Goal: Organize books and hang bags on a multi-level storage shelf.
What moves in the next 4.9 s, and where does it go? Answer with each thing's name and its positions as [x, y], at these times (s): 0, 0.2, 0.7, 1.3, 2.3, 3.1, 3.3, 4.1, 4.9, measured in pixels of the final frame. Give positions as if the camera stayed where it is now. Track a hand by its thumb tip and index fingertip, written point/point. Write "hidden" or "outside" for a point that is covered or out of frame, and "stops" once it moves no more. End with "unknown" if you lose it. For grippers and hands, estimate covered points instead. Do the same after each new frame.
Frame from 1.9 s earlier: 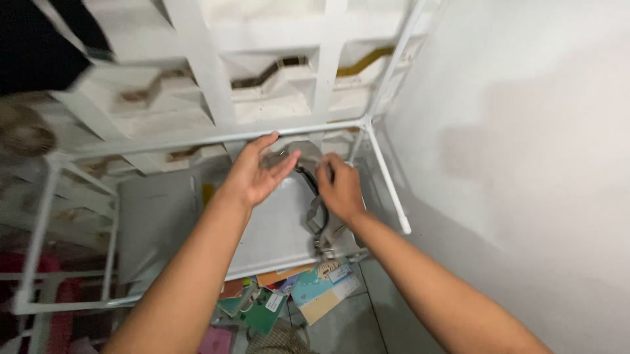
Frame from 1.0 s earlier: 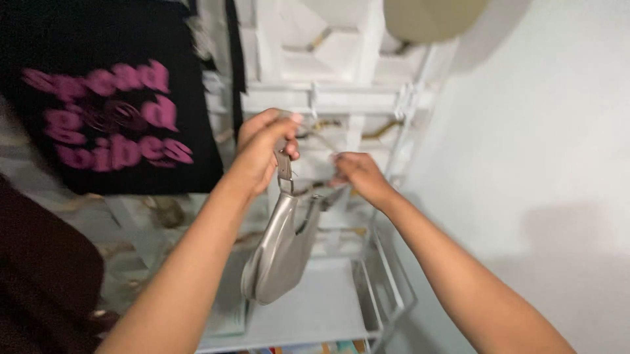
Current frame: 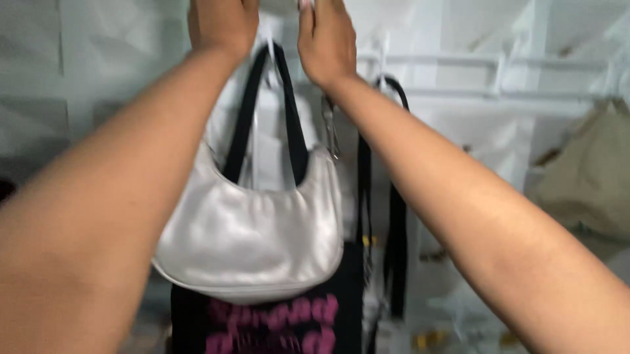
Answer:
silver shoulder bag: [251, 241] [281, 218] [280, 191] [277, 200] hidden hidden hidden hidden [249, 9]
left hand: outside outside outside [244, 36]/[248, 23] outside/[325, 332] outside outside outside [287, 316]/[289, 312]
right hand: [304, 7]/[306, 0] outside outside [307, 37]/outside outside/[408, 347] outside outside outside outside

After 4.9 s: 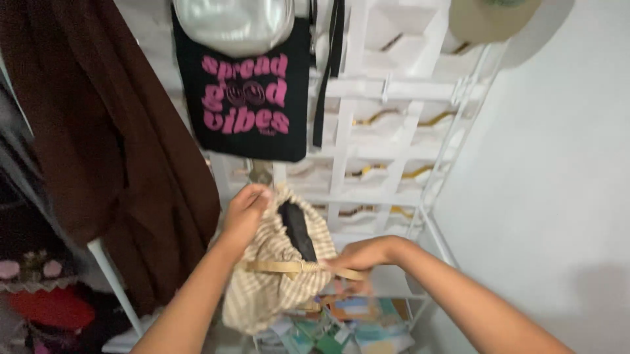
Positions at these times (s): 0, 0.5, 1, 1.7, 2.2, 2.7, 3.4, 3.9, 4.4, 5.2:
beige checkered drawstring bag: [278, 264] [357, 253] [340, 215] [350, 256] [339, 228] [315, 186] [310, 137] [301, 135] [304, 145] [281, 121]
left hand: [268, 197]/[270, 198] [306, 196]/[295, 174] [325, 170]/[323, 171] [339, 91]/[345, 95] [338, 27]/[340, 40] [330, 14]/[316, 21] outside outside [286, 4]/outside [316, 165]/[306, 131]
right hand: [323, 263]/[355, 283] [314, 198]/[332, 183] [386, 156]/[391, 148] [334, 78]/[344, 92] [360, 104]/[379, 113] [335, 16]/[337, 27] outside outside outside [366, 189]/[366, 161]

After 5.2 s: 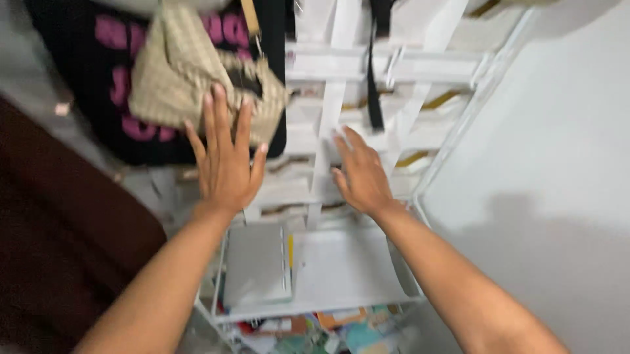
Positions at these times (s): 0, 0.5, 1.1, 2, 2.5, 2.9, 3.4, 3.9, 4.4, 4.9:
blue Adventures bear notebook: hidden [359, 291] [359, 291] [359, 291] [360, 271] [358, 280] [361, 260] [370, 272] [369, 273] [359, 327]
orange social studies textbook: [340, 319] [340, 319] [340, 319] [340, 319] [350, 302] [336, 291] [336, 291] [341, 283] [339, 277] outside
left hand: [266, 148]/[244, 99] [314, 335]/[301, 304] [336, 314]/[319, 307] [330, 308]/[303, 299] [341, 299]/[309, 284] [342, 301]/[309, 284] [338, 308]/[316, 282] [339, 304]/[317, 278] [333, 312]/[327, 296] [335, 325]/[335, 307]
right hand: [337, 173]/[337, 136] [371, 321]/[370, 305] [377, 299]/[399, 291] [364, 297]/[381, 292] [369, 288]/[397, 283] [355, 299]/[357, 271] [347, 279]/[338, 260] [360, 304]/[360, 276] [363, 296]/[351, 282] [386, 326]/[401, 300]

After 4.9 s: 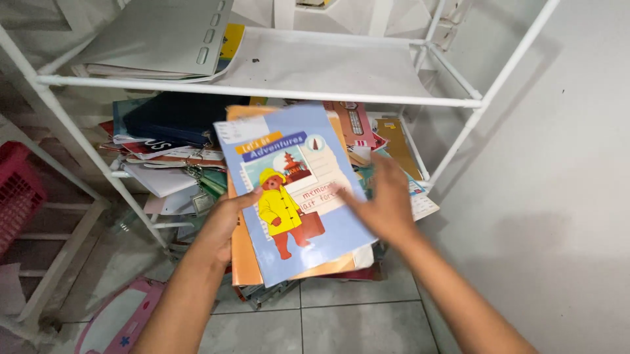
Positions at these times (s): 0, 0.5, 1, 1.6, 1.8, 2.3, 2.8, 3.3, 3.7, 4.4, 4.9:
blue Adventures bear notebook: [293, 192] [297, 202] [334, 176] [321, 146] [307, 154] [312, 148] [365, 177] outside [115, 15] [95, 1] outside
orange social studies textbook: [246, 246] [300, 289] [260, 193] [214, 169] [202, 39] [158, 60] [167, 105] [232, 198] [235, 182] [230, 188] [227, 143]
left hand: [261, 191]/[268, 176] [258, 181]/[271, 186] [233, 164]/[243, 161] [158, 102]/[183, 100] outside/[127, 5] [95, 36]/[100, 43] [97, 87]/[98, 72] [171, 179]/[171, 159] [196, 154]/[200, 137] [193, 156]/[197, 140] [175, 129]/[174, 118]
right hand: [337, 194]/[362, 155] [326, 191]/[318, 192] [367, 167]/[362, 165] [336, 147]/[349, 121] [328, 153]/[332, 129] [331, 148]/[369, 136] [386, 131]/[377, 113] outside [172, 11]/[207, 3] [61, 35]/[98, 13] [304, 151]/[324, 137]

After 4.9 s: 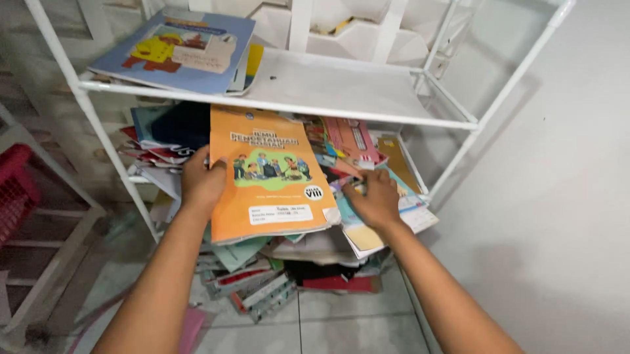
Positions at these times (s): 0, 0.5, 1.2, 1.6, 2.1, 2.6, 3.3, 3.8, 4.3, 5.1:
orange social studies textbook: [268, 175] [271, 180] [264, 173] [264, 173] [267, 178] [265, 178] [264, 217] [231, 244] [260, 123] [329, 71]
teal and red Journey notebook bundle: [394, 211] [388, 205] [380, 191] [388, 202] [377, 217] [373, 205] [373, 223] [454, 120] outside [334, 109]
left hand: [226, 161]/[224, 151] [226, 164]/[222, 151] [223, 155]/[217, 142] [225, 157]/[220, 144] [228, 162]/[221, 145] [228, 162]/[220, 145] [229, 191]/[227, 177] [165, 208]/[167, 208] [244, 74]/[242, 95] [319, 174]/[310, 149]
right hand: [344, 184]/[361, 172] [355, 172]/[372, 168] [391, 180]/[394, 180] [405, 210]/[409, 207] [380, 217]/[371, 218] [376, 184]/[365, 189] [396, 236]/[390, 235] [479, 168]/[451, 180] [448, 5]/[424, 28] [383, 208]/[384, 202]

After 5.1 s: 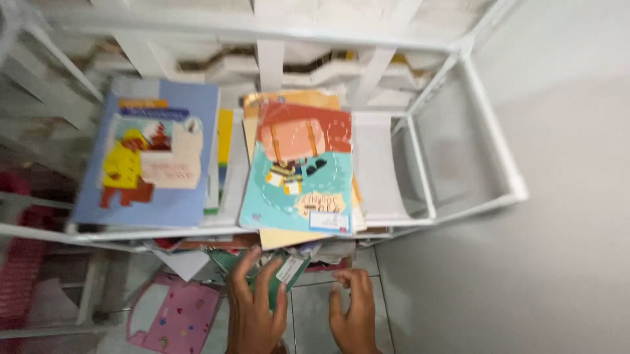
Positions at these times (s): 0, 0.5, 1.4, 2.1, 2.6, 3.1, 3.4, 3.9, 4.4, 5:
blue Informatika textbook: hidden hidden hidden [259, 254] [297, 342] [299, 259] [287, 158] [259, 205] [285, 168] [156, 156]
red plaid Campus notebook stack: hidden [301, 216] [276, 233] [275, 299] [397, 302] [320, 320] [272, 237] [326, 160] [353, 150] [293, 163]
left hand: [277, 275]/[267, 249] [241, 229]/[195, 233] [218, 220]/[216, 230] [229, 254]/[215, 246] outside [236, 258]/[222, 228] [229, 123]/[222, 127] [219, 145]/[212, 154] [260, 146]/[240, 126] [115, 134]/[96, 118]
right hand: [337, 279]/[340, 270] [325, 184]/[336, 170] [288, 210]/[286, 209] [293, 278]/[287, 265] outside [404, 281]/[393, 265] [374, 198]/[374, 194] [333, 156]/[353, 135] [312, 148]/[315, 144] [286, 149]/[305, 93]

